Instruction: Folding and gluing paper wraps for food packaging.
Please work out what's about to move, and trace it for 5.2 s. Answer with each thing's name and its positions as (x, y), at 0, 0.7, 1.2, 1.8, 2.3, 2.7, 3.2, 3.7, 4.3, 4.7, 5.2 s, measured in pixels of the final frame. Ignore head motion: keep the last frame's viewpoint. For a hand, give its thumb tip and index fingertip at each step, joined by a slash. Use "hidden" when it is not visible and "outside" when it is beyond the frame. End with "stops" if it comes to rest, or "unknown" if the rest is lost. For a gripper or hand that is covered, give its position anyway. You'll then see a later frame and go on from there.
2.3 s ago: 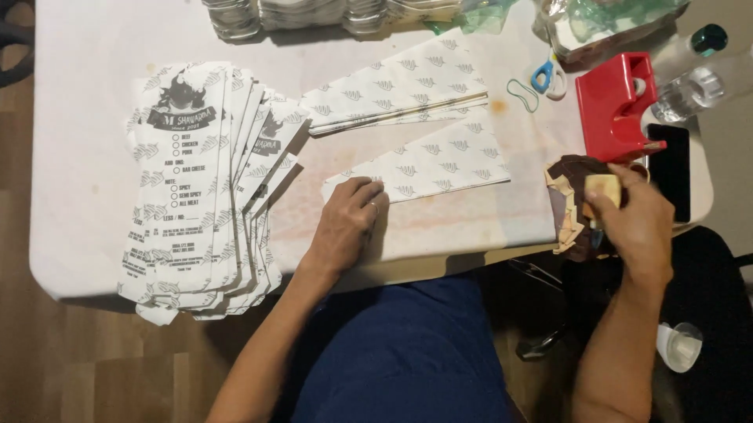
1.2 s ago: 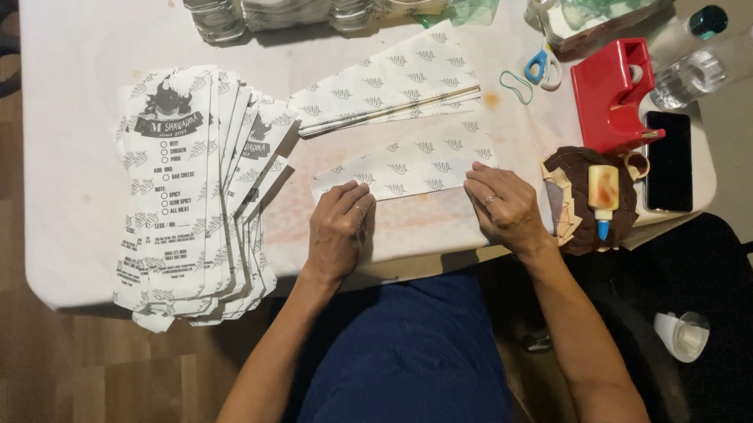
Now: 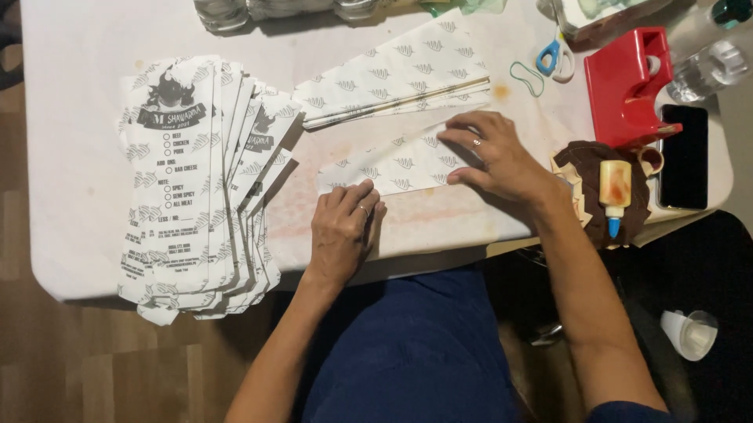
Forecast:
yellow glue bottle with blue tip: (615, 192) (615, 192) (615, 192) (615, 192) (615, 192) (615, 192) (615, 192) (615, 187) (522, 185) (504, 180) (569, 158)
printed paper shawarma wrap: (409, 160) (414, 160) (423, 156) (426, 159) (431, 203) (431, 216) (209, 165) (193, 171) stops
printed paper shawarma wrap: (400, 71) (400, 71) (400, 71) (400, 71) (400, 71) (403, 79) (421, 176) (445, 162) (446, 151) stops
left hand: (383, 201)/(378, 194) (364, 185)/(350, 161) (389, 203)/(366, 159) (413, 240)/(392, 171) (400, 253)/(400, 233) (400, 253)/(408, 222) (175, 204)/(146, 172) (396, 219)/(386, 192) (378, 187)/(378, 188) stops
right hand: (447, 182)/(445, 137) (452, 180)/(460, 113) (386, 227)/(396, 136) (443, 235)/(477, 164) (503, 133)/(520, 97) (457, 104)/(436, 68) (462, 191)/(456, 166) (601, 184)/(635, 163) (506, 192)/(534, 172) (482, 182)/(505, 171) (558, 153)/(586, 144)

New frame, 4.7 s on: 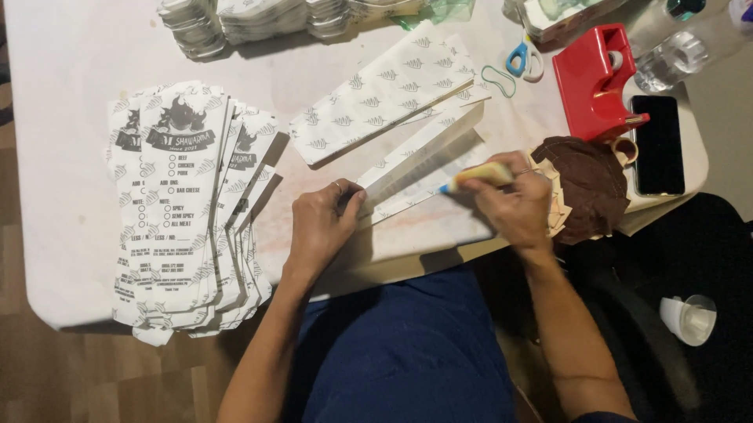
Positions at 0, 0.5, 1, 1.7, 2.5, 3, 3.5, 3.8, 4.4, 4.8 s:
yellow glue bottle with blue tip: (480, 179) (541, 153) (414, 197) (590, 177) stops
printed paper shawarma wrap: (418, 156) (418, 156) (399, 155) (407, 171) (395, 170) (393, 171) (392, 174) (394, 173) (395, 169) (402, 169)
left hand: (361, 195)/(360, 196) (362, 194)/(360, 196) (350, 184)/(351, 185) (368, 211)/(365, 225) (357, 213)/(364, 213) (362, 218)/(371, 209) (360, 228)/(361, 219) (368, 215)/(352, 224) (344, 212)/(318, 190) (391, 218)/(371, 175)
right hand: (460, 182)/(481, 170) (530, 149)/(557, 138) (403, 202)/(415, 187) (584, 166)/(598, 147) (464, 186)/(459, 185) (449, 200)/(446, 189) (429, 196)/(425, 145) (441, 197)/(444, 124) (442, 195)/(444, 120) (372, 251)/(368, 168)

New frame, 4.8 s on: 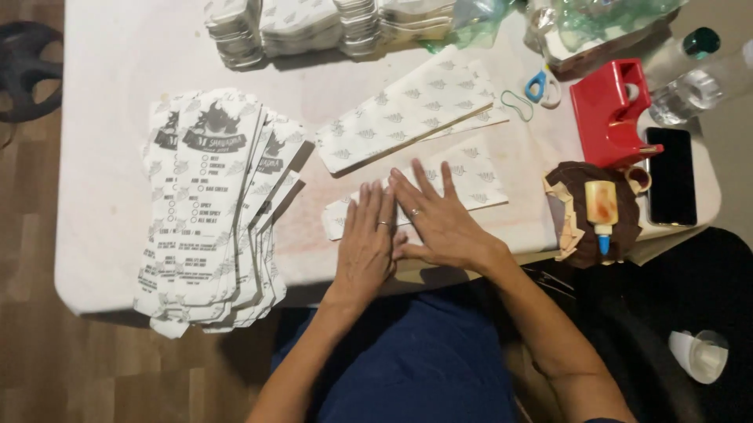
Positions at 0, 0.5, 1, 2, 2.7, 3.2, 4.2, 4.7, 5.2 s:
yellow glue bottle with blue tip: (601, 209) (601, 209) (601, 209) (604, 208) (620, 198) (520, 202) (482, 206) (561, 186) (461, 208)
printed paper shawarma wrap: (424, 186) (422, 188) (416, 232) hidden hidden hidden hidden hidden hidden
printed paper shawarma wrap: (405, 112) (405, 112) (405, 112) (405, 112) (439, 191) (436, 191) (439, 182) (443, 182) (436, 178)
left hand: (407, 232)/(392, 189) (429, 268)/(400, 196) (368, 265)/(366, 233) (211, 206)/(195, 191) (398, 243)/(395, 218) (403, 236)/(399, 222) (384, 203)/(381, 201) (386, 205)/(383, 202) (385, 190)/(378, 190)
right hand: (388, 263)/(388, 182) (418, 286)/(429, 203) (496, 154)/(500, 121) (603, 208)/(635, 190) (619, 205)/(651, 190) (511, 205)/(533, 187) (456, 214)/(471, 201) (550, 183)/(577, 171) (453, 214)/(467, 197)

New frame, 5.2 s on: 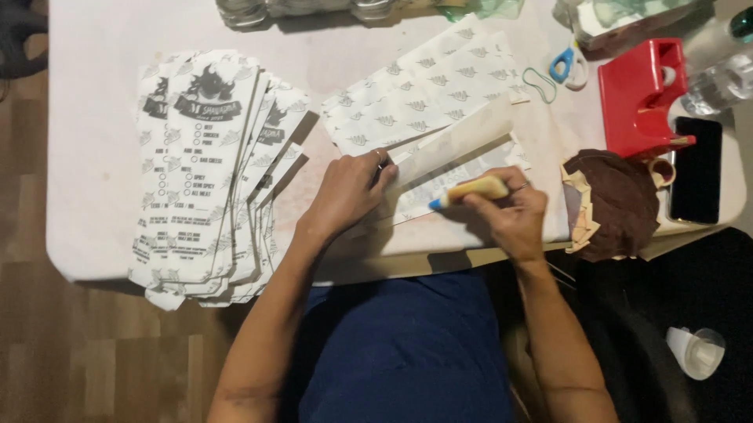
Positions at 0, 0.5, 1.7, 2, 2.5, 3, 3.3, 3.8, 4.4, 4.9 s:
yellow glue bottle with blue tip: (473, 192) (416, 210) (633, 206) stops
printed paper shawarma wrap: (447, 159) (448, 156) (425, 177) (424, 177) (427, 181) (437, 180) (433, 178) (448, 176) (442, 177) (447, 213)
left hand: (394, 169)/(385, 168) (394, 175)/(388, 176) (380, 204)/(382, 208) (380, 204)/(381, 207) (369, 224)/(373, 212) (437, 182)/(437, 159) (386, 186)/(378, 167) (416, 214)/(411, 167) (440, 259)/(425, 194) (431, 250)/(431, 237)
right hand: (463, 198)/(480, 181) (410, 217)/(420, 199) (478, 204)/(476, 204) (479, 203)/(477, 202) (458, 199)/(474, 194) (471, 211)/(477, 144) (473, 210)/(477, 142) (400, 253)/(407, 161) (464, 263)/(492, 195) (529, 186)/(550, 146)

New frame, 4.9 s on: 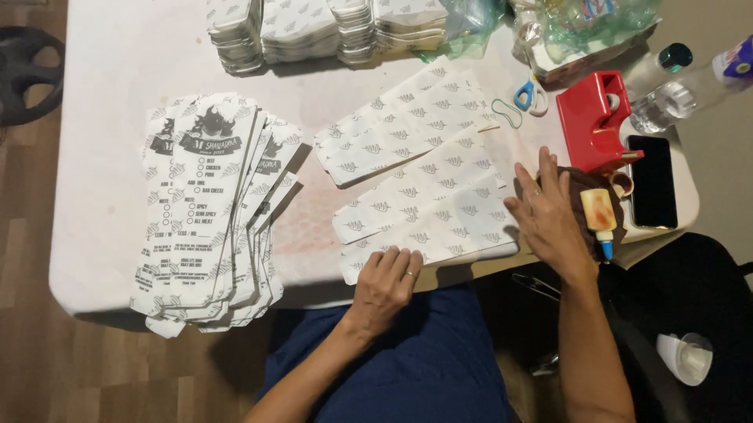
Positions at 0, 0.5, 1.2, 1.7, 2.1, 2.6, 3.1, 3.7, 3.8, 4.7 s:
yellow glue bottle with blue tip: (599, 216) (599, 216) (614, 209) (532, 198) (505, 196) (531, 187) (395, 218) (583, 209) stops
printed paper shawarma wrap: (433, 231) (222, 187) (194, 203) stops
left hand: (419, 266)/(419, 254) (179, 226)/(148, 212) (403, 224)/(398, 209) (377, 213)/(380, 210) (377, 207)/(374, 204) (377, 203)/(375, 202) (373, 196)/(372, 197) (373, 217)/(380, 226) (374, 220)/(380, 227) (370, 222)/(372, 225)
right hand: (502, 201)/(519, 166) (529, 179)/(531, 154) (595, 212)/(630, 195) (528, 199)/(553, 179) (485, 198)/(505, 184) (528, 183)/(551, 171) (390, 223)/(397, 208) (579, 200)/(591, 184) (576, 203)/(591, 174) (466, 208)/(462, 208)

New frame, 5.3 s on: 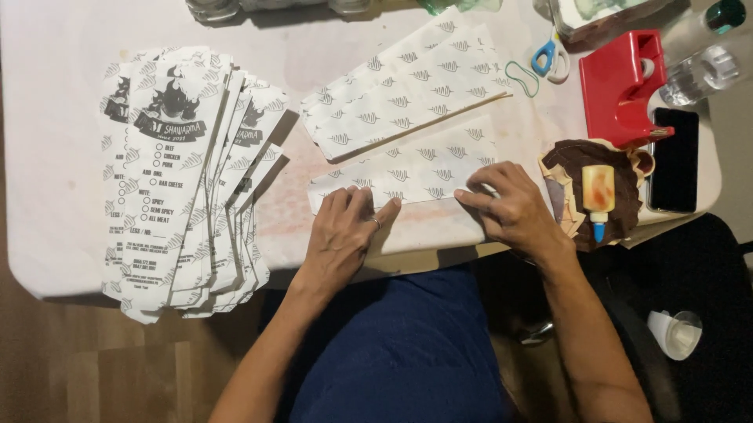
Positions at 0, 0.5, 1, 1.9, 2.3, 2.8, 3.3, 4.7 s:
yellow glue bottle with blue tip: (598, 195) (598, 195) (598, 195) (598, 195) (598, 195) (598, 195) hidden (473, 204)
printed paper shawarma wrap: (408, 167) (412, 168) (412, 172) (416, 169) (429, 201) (173, 135) (150, 188) (150, 188)
printed paper shawarma wrap: (406, 100) (406, 100) (406, 100) (406, 100) (406, 100) (404, 97) (418, 185) (422, 177)
left hand: (378, 215)/(394, 202) (380, 212)/(385, 212) (368, 192)/(354, 166) (416, 259)/(396, 187) (373, 256)/(387, 235) (137, 213)/(122, 200) (363, 226)/(358, 208) (354, 202)/(354, 200)
right hand: (467, 194)/(459, 199) (453, 193)/(460, 133) (454, 194)/(460, 121) (408, 274)/(420, 185) (499, 155)/(515, 114) (462, 111)/(440, 107) (566, 173)/(574, 153) (472, 208)/(491, 193)

